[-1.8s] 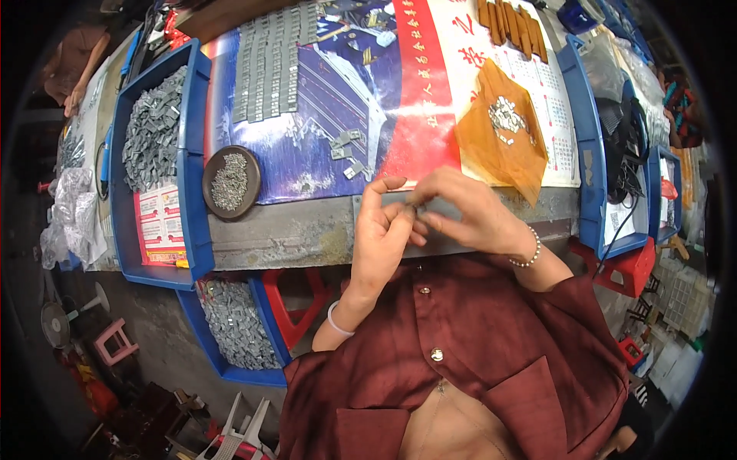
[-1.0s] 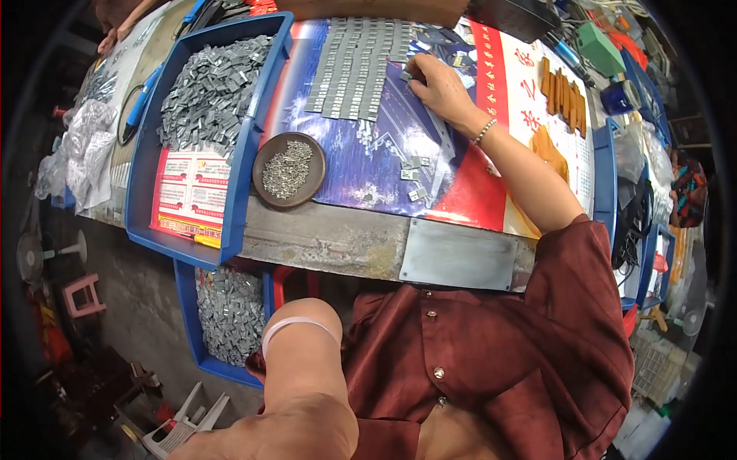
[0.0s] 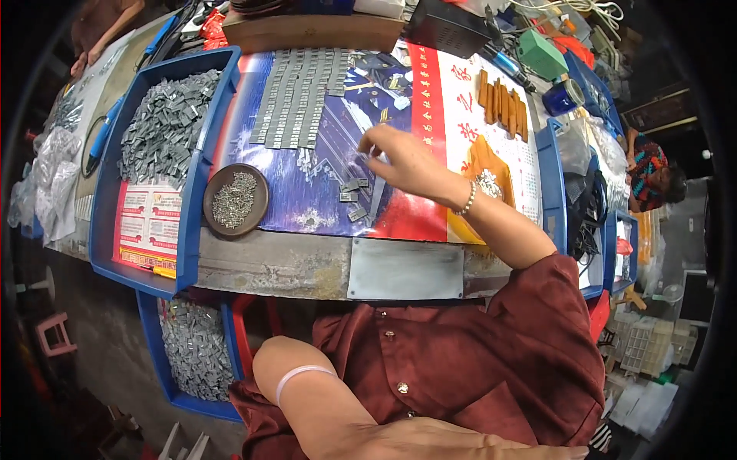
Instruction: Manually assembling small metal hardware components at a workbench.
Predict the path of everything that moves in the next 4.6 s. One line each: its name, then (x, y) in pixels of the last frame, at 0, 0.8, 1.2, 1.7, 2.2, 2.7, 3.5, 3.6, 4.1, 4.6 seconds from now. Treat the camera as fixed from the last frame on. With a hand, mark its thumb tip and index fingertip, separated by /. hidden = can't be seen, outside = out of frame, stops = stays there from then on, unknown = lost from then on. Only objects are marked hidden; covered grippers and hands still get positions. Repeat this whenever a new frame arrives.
small gray rectangular housing: hidden (410, 263) (423, 256) (443, 263) (441, 265) (440, 267) (444, 273) (445, 272) (448, 273) (451, 268)
left hand: outside (401, 261)/(402, 245) (415, 246)/(416, 245) (439, 256)/(438, 254) (441, 260)/(440, 259) (437, 262)/(437, 261) (442, 268)/(441, 266) (443, 268)/(441, 266) (446, 269)/(445, 267) (449, 260)/(446, 262)
right hand: (371, 161)/(369, 150) (416, 260)/(401, 238) (433, 262)/(429, 242) (470, 241)/(471, 229) (493, 211)/(499, 207) (492, 209)/(498, 205) (505, 213)/(507, 207) (504, 217)/(507, 210) (497, 212)/(501, 211) (500, 212)/(501, 208)

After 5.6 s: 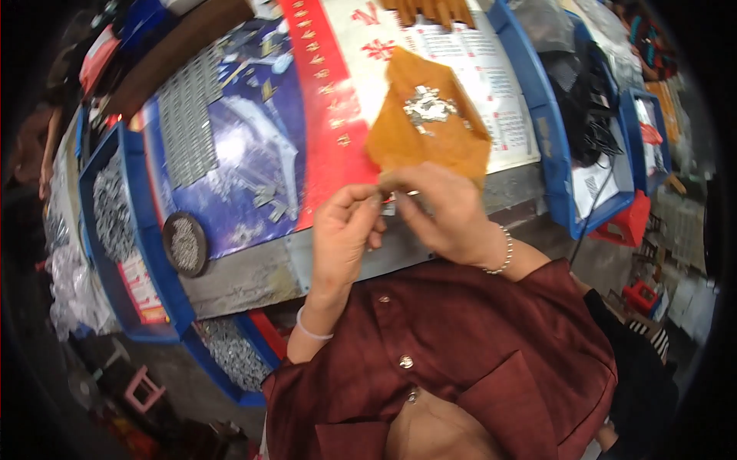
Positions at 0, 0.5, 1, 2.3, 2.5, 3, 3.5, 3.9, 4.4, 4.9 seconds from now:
small gray rectangular housing: (388, 208) (388, 228) (367, 206) (355, 209) (356, 212) (349, 217) (356, 221) (355, 221) (354, 228) (336, 253)
tiny silver metal clip: (389, 195) (381, 207) (373, 202) hidden hidden hidden hidden hidden hidden hidden
left hand: (375, 195)/(382, 192) (380, 217)/(384, 213) (364, 213)/(365, 194) (359, 217)/(355, 200) (361, 220)/(354, 204) (356, 223)/(349, 209) (358, 230)/(355, 217) (360, 229)/(355, 222) (350, 232)/(348, 225) (339, 246)/(329, 219)
right hand: (403, 196)/(394, 178) (386, 210)/(383, 184) (381, 201)/(385, 179) (364, 200)/(369, 187) (359, 198)/(364, 178) (351, 209)/(356, 195) (366, 216)/(361, 195) (367, 223)/(366, 207) (365, 226)/(359, 203) (361, 255)/(340, 243)

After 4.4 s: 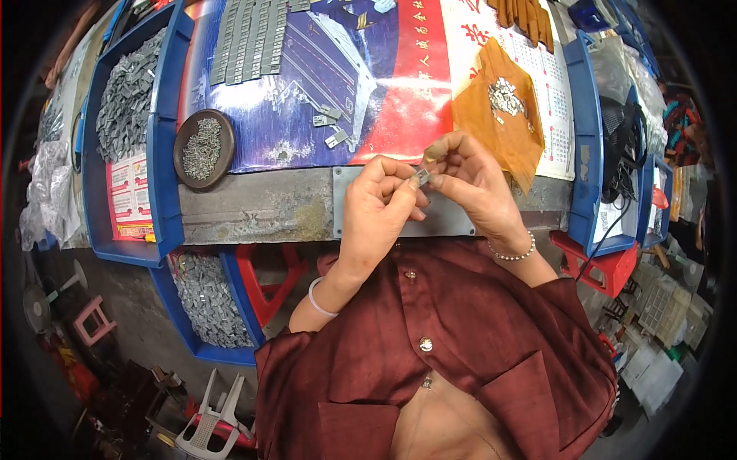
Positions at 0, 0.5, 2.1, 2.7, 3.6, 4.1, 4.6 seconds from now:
small gray rectangular housing: (421, 177) (403, 194) (299, 13) stops
small gray rectangular housing: (330, 112) (330, 112) (316, 103) (356, 160) (412, 191) (433, 197) (430, 202)
left hand: (414, 181)/(412, 174) (402, 190)/(396, 161) (336, 186)/(323, 170) (364, 166)/(349, 136) (408, 197)/(398, 161) (432, 199)/(437, 183) (428, 203)/(435, 188)
right hand: (436, 178)/(434, 154) (429, 204)/(419, 182) (341, 115)/(333, 107) (374, 170)/(355, 150) (421, 191)/(421, 170) (521, 132)/(523, 123) (510, 129)/(508, 115)

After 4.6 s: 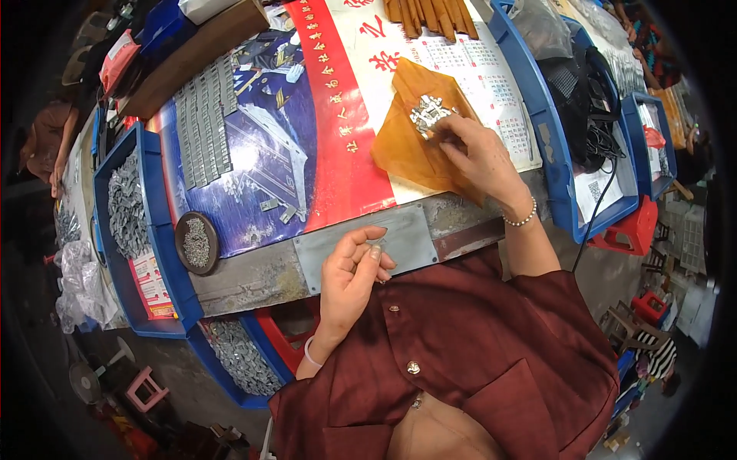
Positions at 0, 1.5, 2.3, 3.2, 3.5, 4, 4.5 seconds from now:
small gray rectangular housing: (378, 247) (389, 244) (387, 234) (369, 229) (365, 224) stops
left hand: (375, 249)/(382, 232) (383, 227)/(391, 226) (382, 231)/(385, 224) (369, 232)/(360, 206) (370, 231)/(355, 207) (368, 231)/(351, 209) (371, 235)/(365, 209)
right hand: (449, 145)/(442, 131) (416, 221)/(410, 204) (394, 214)/(395, 195) (384, 216)/(389, 196) (381, 213)/(390, 193) (373, 216)/(377, 197) (380, 223)/(375, 200)

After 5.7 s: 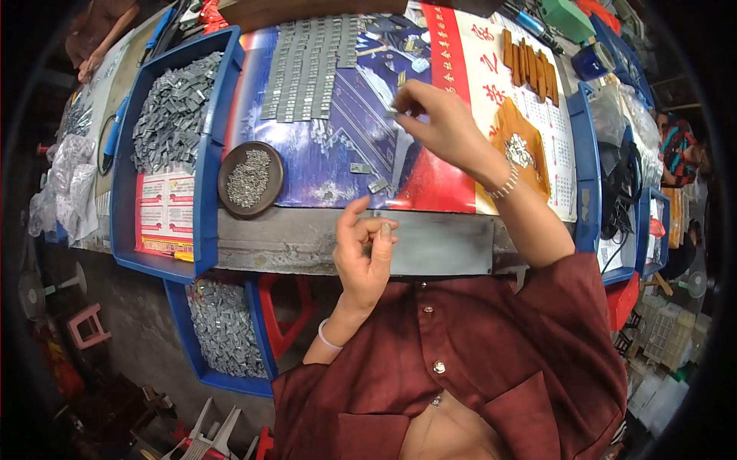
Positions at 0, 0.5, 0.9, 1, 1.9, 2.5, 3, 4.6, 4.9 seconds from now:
small gray rectangular housing: (391, 112) (348, 72) stops
small gray rectangular housing: (360, 168) (360, 168) (360, 168) (360, 168) (360, 168) (361, 164) (352, 220) (473, 238) (488, 230)
left hand: (386, 229)/(366, 199) (376, 233)/(364, 214) (374, 232)/(364, 216) (367, 230)/(356, 215) (363, 219)/(356, 205) (365, 216)/(361, 202) (346, 226)/(346, 205) outside (477, 235)/(476, 216)
right hand: (404, 122)/(403, 107) (357, 78)/(359, 68) (363, 81)/(363, 71) (378, 110)/(373, 101) (365, 80)/(356, 72) (375, 168)/(366, 151) (371, 226)/(357, 201) (482, 245)/(482, 235) (500, 238)/(503, 227)

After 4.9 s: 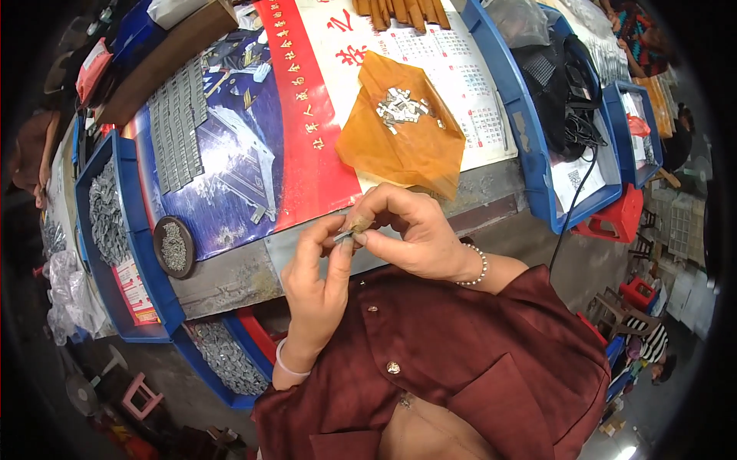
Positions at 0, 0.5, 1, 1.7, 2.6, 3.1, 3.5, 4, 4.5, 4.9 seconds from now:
small gray rectangular housing: (344, 236) (318, 321) (342, 267) (367, 211) (367, 173) (367, 172) (369, 177) (394, 182) (385, 194) (386, 195)
tiny silver metal clip: hidden hidden hidden hidden hidden hidden (407, 128) (399, 164) (383, 172) (385, 182)
left hand: (340, 242)/(334, 220) (305, 300)/(322, 296) (279, 380)/(293, 378) (353, 209)/(353, 207) (359, 170)/(361, 176) (358, 170)/(362, 172) (360, 172)/(363, 174) (380, 165)/(393, 172) (375, 175)/(382, 177) (376, 189)/(380, 180)
right hand: (363, 238)/(362, 225) (413, 135)/(410, 127) (408, 130)/(406, 120) (417, 135)/(410, 126) (419, 140)/(409, 131) (411, 135)/(401, 125) (412, 130)/(413, 124) (411, 160)/(409, 147) (402, 166)/(399, 151) (391, 172)/(396, 160)

